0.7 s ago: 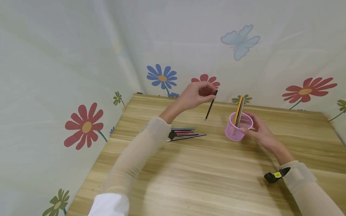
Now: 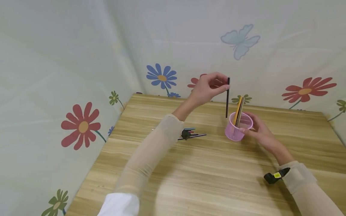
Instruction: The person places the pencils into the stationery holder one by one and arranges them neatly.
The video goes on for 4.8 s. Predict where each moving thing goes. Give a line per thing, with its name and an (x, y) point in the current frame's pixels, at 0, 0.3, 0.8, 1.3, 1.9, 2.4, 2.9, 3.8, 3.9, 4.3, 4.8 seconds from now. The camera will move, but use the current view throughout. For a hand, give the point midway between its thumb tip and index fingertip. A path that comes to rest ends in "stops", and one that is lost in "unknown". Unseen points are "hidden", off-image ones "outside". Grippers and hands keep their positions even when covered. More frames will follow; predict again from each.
dark blue pencil: (228, 98) (231, 97) (237, 103) (238, 111) (240, 114) (240, 114) (238, 114) (242, 114) stops
left hand: (224, 85) (226, 83) (233, 89) (236, 98) (237, 101) (238, 102) (235, 103) (230, 106) (226, 107) (207, 112) (189, 122)

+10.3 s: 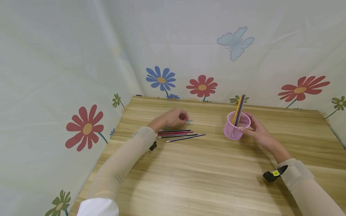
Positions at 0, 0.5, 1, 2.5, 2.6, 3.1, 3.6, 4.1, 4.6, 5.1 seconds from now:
teal green pencil: (176, 125) (180, 118) (199, 114) (234, 98) (234, 98) (233, 103) (234, 109) (236, 111) stops
left hand: (183, 121) (188, 114) (205, 108) (231, 87) (230, 87) (230, 92) (231, 97) (234, 100) (232, 103) (230, 106)

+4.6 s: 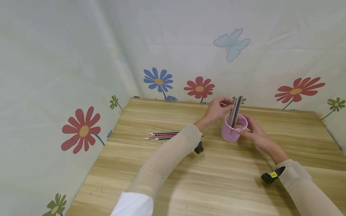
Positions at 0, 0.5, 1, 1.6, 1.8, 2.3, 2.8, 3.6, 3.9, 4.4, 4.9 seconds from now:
left hand: (229, 105) (227, 108) (209, 109) (188, 120) (181, 125) (180, 129) stops

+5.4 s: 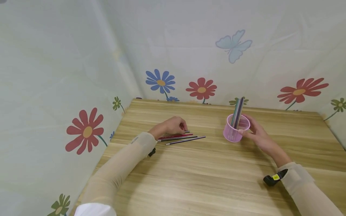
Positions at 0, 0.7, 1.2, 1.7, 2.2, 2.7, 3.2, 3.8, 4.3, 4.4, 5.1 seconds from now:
black pencil: (173, 134) (173, 134) (174, 132) (179, 121) (188, 117) (201, 107) (223, 98) (233, 103) (235, 107) (234, 108) (235, 113)
left hand: (182, 131) (182, 131) (182, 129) (188, 116) (195, 109) (205, 99) (222, 89) (228, 88) (230, 92) (231, 94) (233, 100)

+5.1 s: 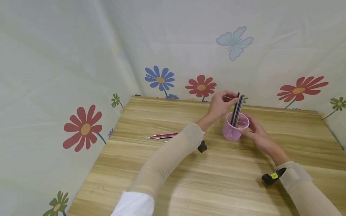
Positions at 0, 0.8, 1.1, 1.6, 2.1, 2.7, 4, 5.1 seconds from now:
left hand: (233, 98) (232, 103) (230, 105) (220, 109) (203, 118) (186, 128) (185, 131) (186, 131)

